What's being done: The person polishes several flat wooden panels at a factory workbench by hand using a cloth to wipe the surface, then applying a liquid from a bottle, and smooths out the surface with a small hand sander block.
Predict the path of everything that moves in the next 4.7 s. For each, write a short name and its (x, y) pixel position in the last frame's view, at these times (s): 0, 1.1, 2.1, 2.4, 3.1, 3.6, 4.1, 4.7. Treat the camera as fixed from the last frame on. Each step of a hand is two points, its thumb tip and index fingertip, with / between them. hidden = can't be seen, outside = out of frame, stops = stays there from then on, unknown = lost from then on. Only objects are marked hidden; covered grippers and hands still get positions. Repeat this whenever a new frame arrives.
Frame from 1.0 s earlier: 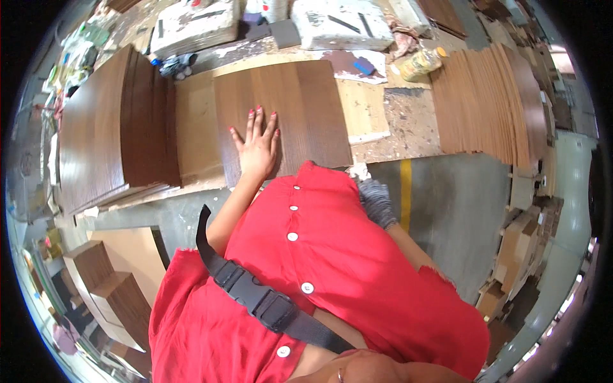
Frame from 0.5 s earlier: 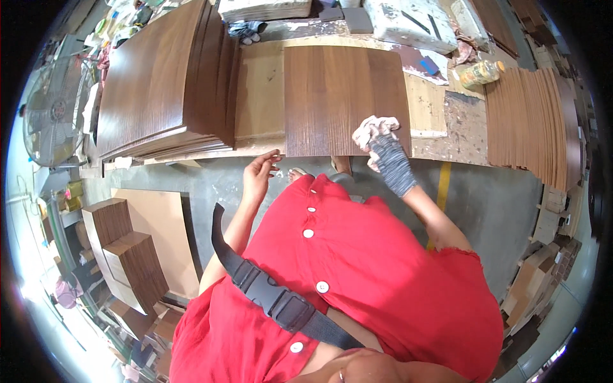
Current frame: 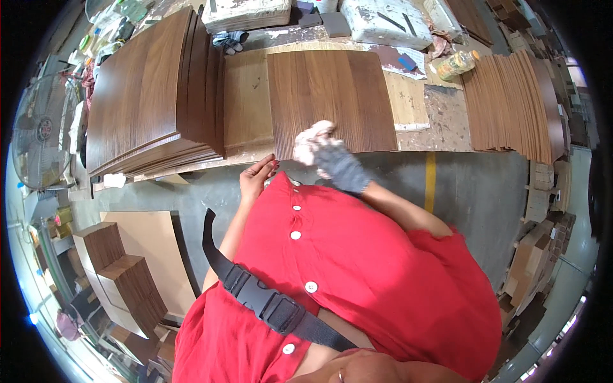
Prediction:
crumpled pinkish-white cloth: (312, 140) (408, 130) (289, 60) (273, 140) (276, 108) (282, 60) (370, 58) (283, 76)
left hand: (271, 165)/(273, 157) (271, 161)/(272, 163) (325, 179)/(325, 166) (298, 168)/(304, 168) (292, 164)/(290, 185) (310, 129)/(307, 115) (309, 125)/(303, 105) (301, 126)/(299, 109)
right hand: (321, 172)/(311, 152) (410, 144)/(409, 136) (292, 75)/(289, 67) (293, 148)/(285, 142) (288, 127)/(280, 120) (272, 77)/(269, 68) (364, 60)/(365, 56) (287, 94)/(282, 84)

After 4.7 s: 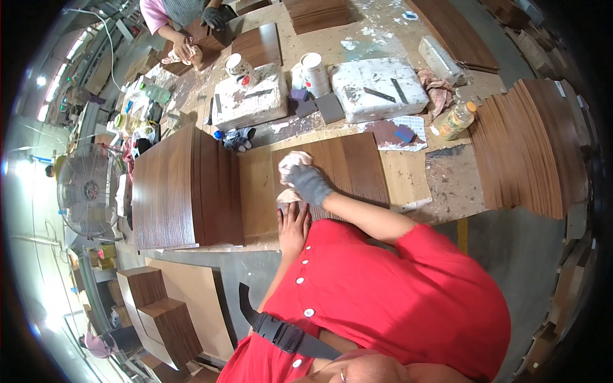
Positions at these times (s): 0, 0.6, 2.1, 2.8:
crumpled pinkish-white cloth: (292, 168) (339, 179) (407, 207) (392, 165)
left hand: (308, 216)/(305, 201) (309, 215)/(303, 200) (282, 179)/(272, 171) (281, 168)/(274, 166)
right hand: (297, 184)/(292, 175) (333, 202)/(336, 187) (394, 216)/(401, 208) (401, 160)/(395, 159)

